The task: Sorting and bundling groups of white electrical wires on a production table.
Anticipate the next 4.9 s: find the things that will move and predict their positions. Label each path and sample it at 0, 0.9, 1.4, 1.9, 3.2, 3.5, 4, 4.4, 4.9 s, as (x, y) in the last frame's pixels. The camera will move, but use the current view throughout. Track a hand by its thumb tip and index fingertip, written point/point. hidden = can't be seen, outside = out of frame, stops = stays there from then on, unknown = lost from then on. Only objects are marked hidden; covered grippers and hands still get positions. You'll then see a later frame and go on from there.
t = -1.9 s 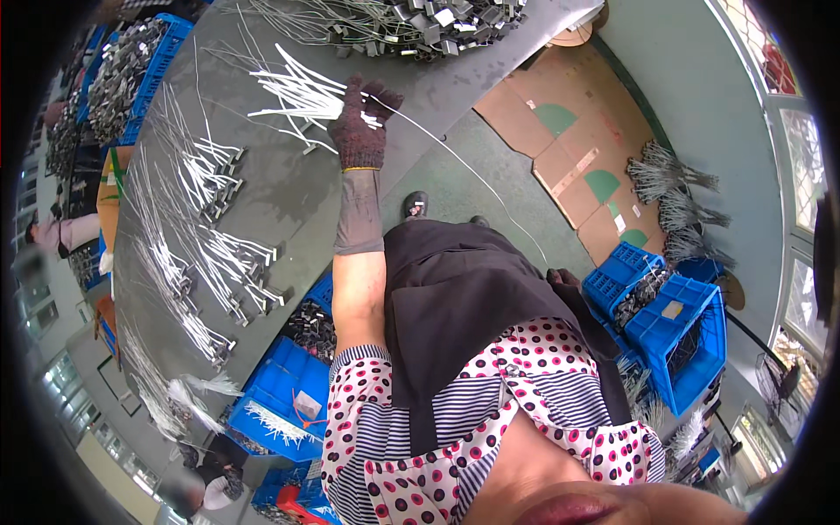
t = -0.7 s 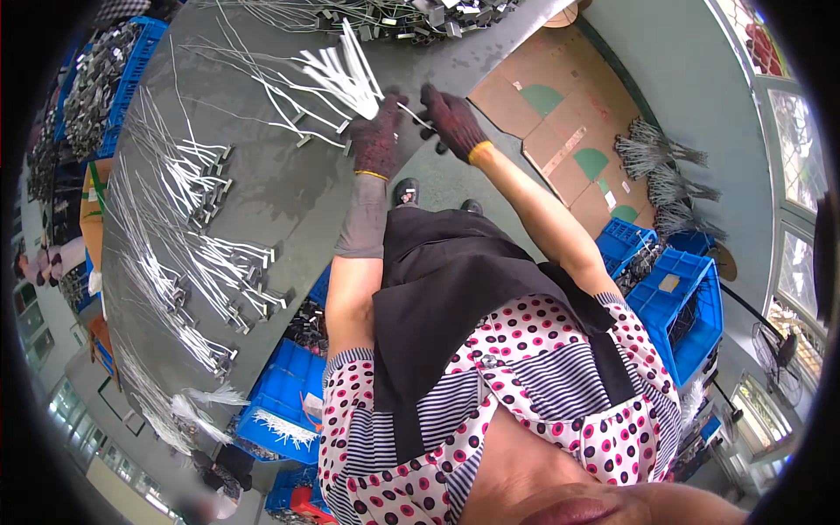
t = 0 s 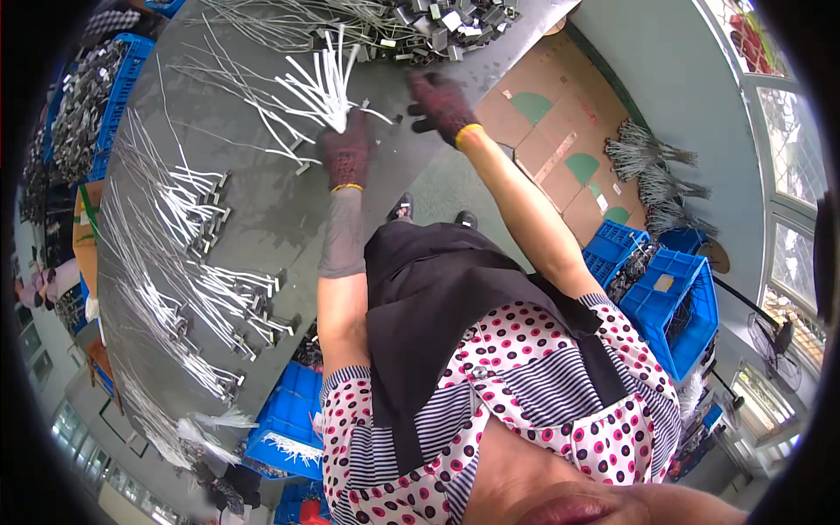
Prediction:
bunch of white wire sleeves: (328, 92) (423, 98) (347, 92) (338, 50) (353, 131) (351, 148) (297, 139) (302, 123) (294, 124)
wire with gray block end: hidden (483, 162) (422, 78) (460, 149) (451, 186) (433, 165) (409, 176) (378, 156) (326, 132)
wire with gray block end: hidden (474, 147) (422, 78) hidden (381, 76) stops
left hand: (356, 111)/(353, 118) (457, 123)/(461, 117) (411, 100)/(412, 106) (378, 69)/(379, 78) (402, 145)/(407, 137) (398, 155)/(406, 144) (343, 126)/(357, 125) (352, 142)/(361, 145) (324, 144)/(330, 153)
right hand: (402, 95)/(415, 86) (525, 229)/(521, 227) (454, 125)/(454, 123) (528, 234)/(530, 232) (537, 252)/(537, 250) (469, 195)/(468, 195) (444, 194)/(445, 210) (421, 161)/(413, 167) (363, 125)/(375, 119)

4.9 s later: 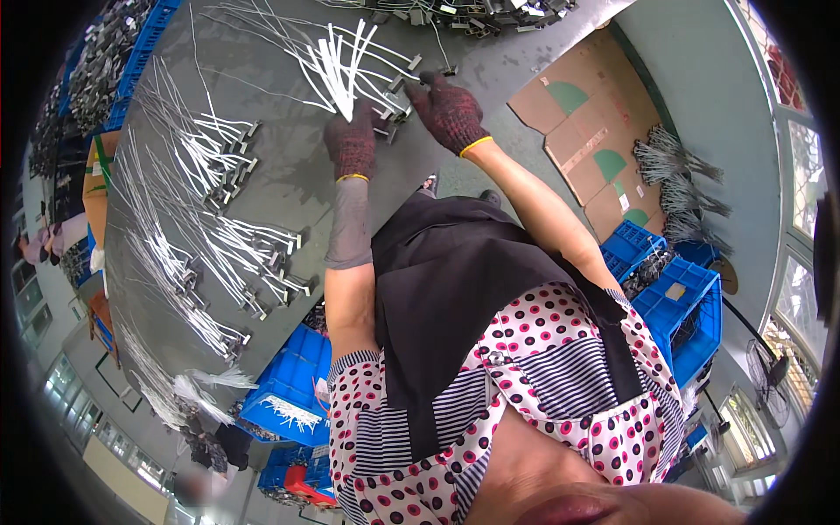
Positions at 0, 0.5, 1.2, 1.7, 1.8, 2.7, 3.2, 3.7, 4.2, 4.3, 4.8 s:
bunch of white wire sleeves: (337, 79) (341, 59) (317, 61) (304, 76) (314, 73) (365, 53) (384, 58) (424, 67) (369, 53) (361, 57) (377, 62)
wire with gray block end: (374, 89) (388, 97) (375, 95) (382, 68) (382, 68) hidden hidden hidden hidden hidden hidden
wire with gray block end: (440, 43) (440, 43) (440, 43) (439, 29) (434, 31) (477, 123) (484, 127) (475, 120) (406, 66) (406, 66) hidden
left hand: (367, 103)/(372, 113) (377, 81)/(381, 89) (361, 78)/(364, 86) (338, 83)/(345, 73) (355, 81)/(363, 70) (422, 55)/(432, 55) (434, 71)/(440, 69) (464, 100)/(465, 100) (397, 74)/(403, 91) (391, 79)/(399, 93) (431, 81)/(431, 77)
right hand: (412, 88)/(423, 84) (423, 93)/(426, 88) (405, 120)/(411, 123) (440, 59)/(448, 55) (445, 61)/(449, 58) (550, 254)/(547, 252) (556, 229)/(554, 235) (513, 133)/(502, 137) (478, 10)/(462, 17) (456, 18)/(455, 11) (491, 52)/(488, 50)

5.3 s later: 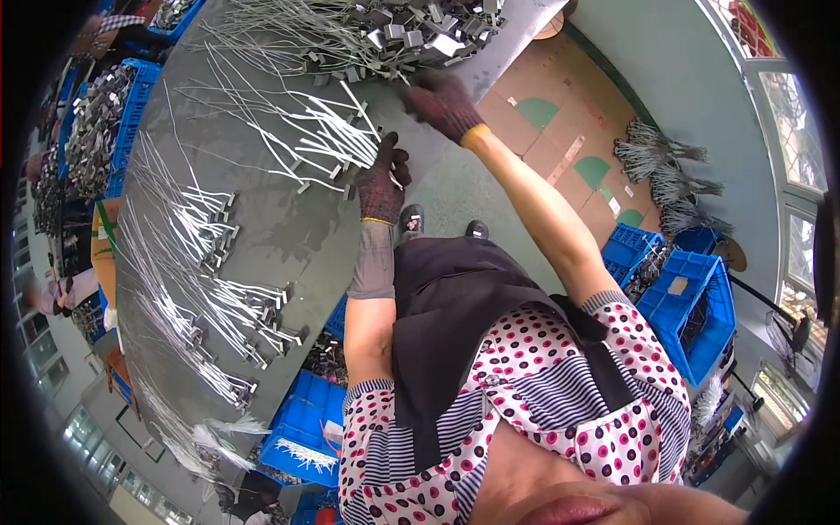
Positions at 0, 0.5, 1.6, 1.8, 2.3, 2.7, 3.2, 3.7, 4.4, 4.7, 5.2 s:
bunch of white wire sleeves: (344, 135) (373, 139) (363, 92) (354, 91) (357, 140) (388, 127) (418, 139) (362, 164) (466, 166) (414, 150) (297, 177)
wire with gray block end: (394, 74) (405, 83) (428, 126) (452, 152) (475, 157) (501, 177) (506, 195) (491, 200) (507, 205) (482, 190) (444, 201)
left hand: (388, 142)/(396, 140) (419, 148)/(424, 139) (429, 113)/(417, 103) (412, 109)/(400, 107) (408, 139)/(411, 144) (435, 129)/(438, 126) (452, 146)/(458, 145) (411, 147)/(410, 136) (503, 195)/(505, 193) (446, 167)/(452, 164) (339, 159)/(341, 151)
right hand: (410, 94)/(419, 102) (424, 100)/(426, 88) (450, 145)/(451, 141) (507, 215)/(512, 214) (558, 271)/(558, 277) (568, 294)/(569, 300) (581, 303)/(579, 302) (583, 297)/(580, 294) (534, 244)/(531, 237) (528, 237)/(520, 230) (534, 243)/(530, 231)

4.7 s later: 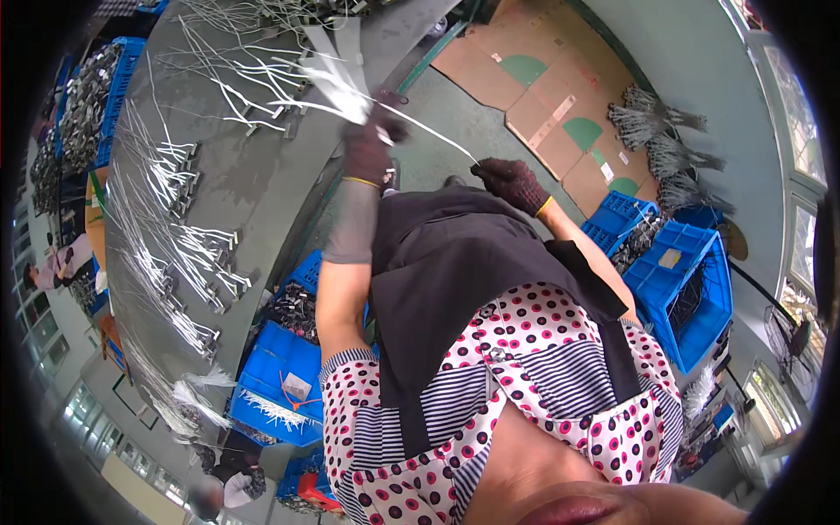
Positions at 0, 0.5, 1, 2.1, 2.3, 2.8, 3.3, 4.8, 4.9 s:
bunch of white wire sleeves: (341, 89) (234, 127) (196, 122) (181, 81) (156, 95) (127, 124) (131, 136) (149, 120) (172, 112)
wire with gray block end: (420, 126) (379, 140) (358, 132) (316, 114) (316, 122) (301, 106) (308, 105) (276, 75) (275, 72)
left hand: (374, 103)/(384, 101) (272, 106)/(276, 100) (252, 100)/(244, 91) (218, 72)/(223, 66) (195, 87)/(196, 76) (173, 106)/(162, 95) (173, 121)/(164, 116) (179, 117)/(184, 107) (203, 117)/(207, 105)
right hand: (479, 179)/(472, 172) (489, 187)/(486, 175) (486, 185)/(481, 179) (387, 151)/(385, 145) (408, 172)/(408, 167) (398, 160)/(388, 134) (378, 147)/(371, 121) (321, 92)/(319, 78) (339, 72)/(335, 53)

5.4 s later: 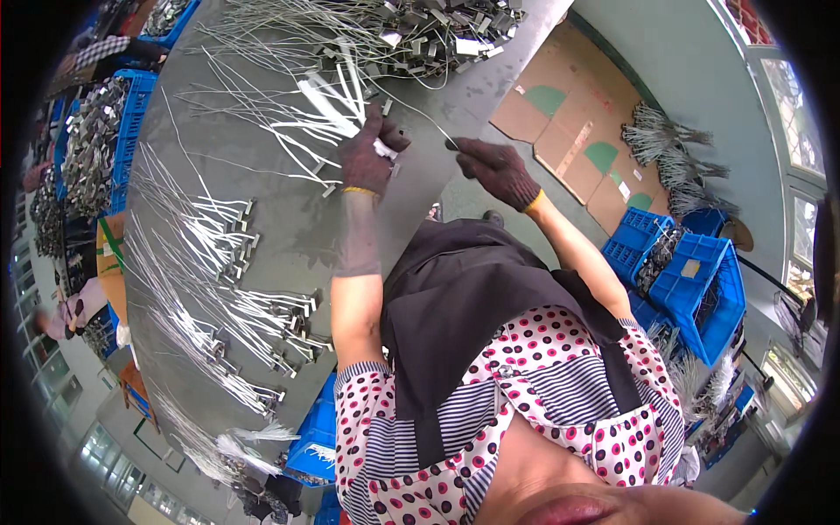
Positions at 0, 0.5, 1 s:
bunch of white wire sleeves: (339, 112) (345, 114) (320, 129)
wire with gray block end: (413, 112) (467, 166) (471, 180)
left hand: (374, 114)/(380, 110) (388, 109)/(403, 110) (356, 118)/(371, 109)
right hand: (462, 159)/(454, 143) (562, 262)/(555, 262) (575, 261)/(573, 267)

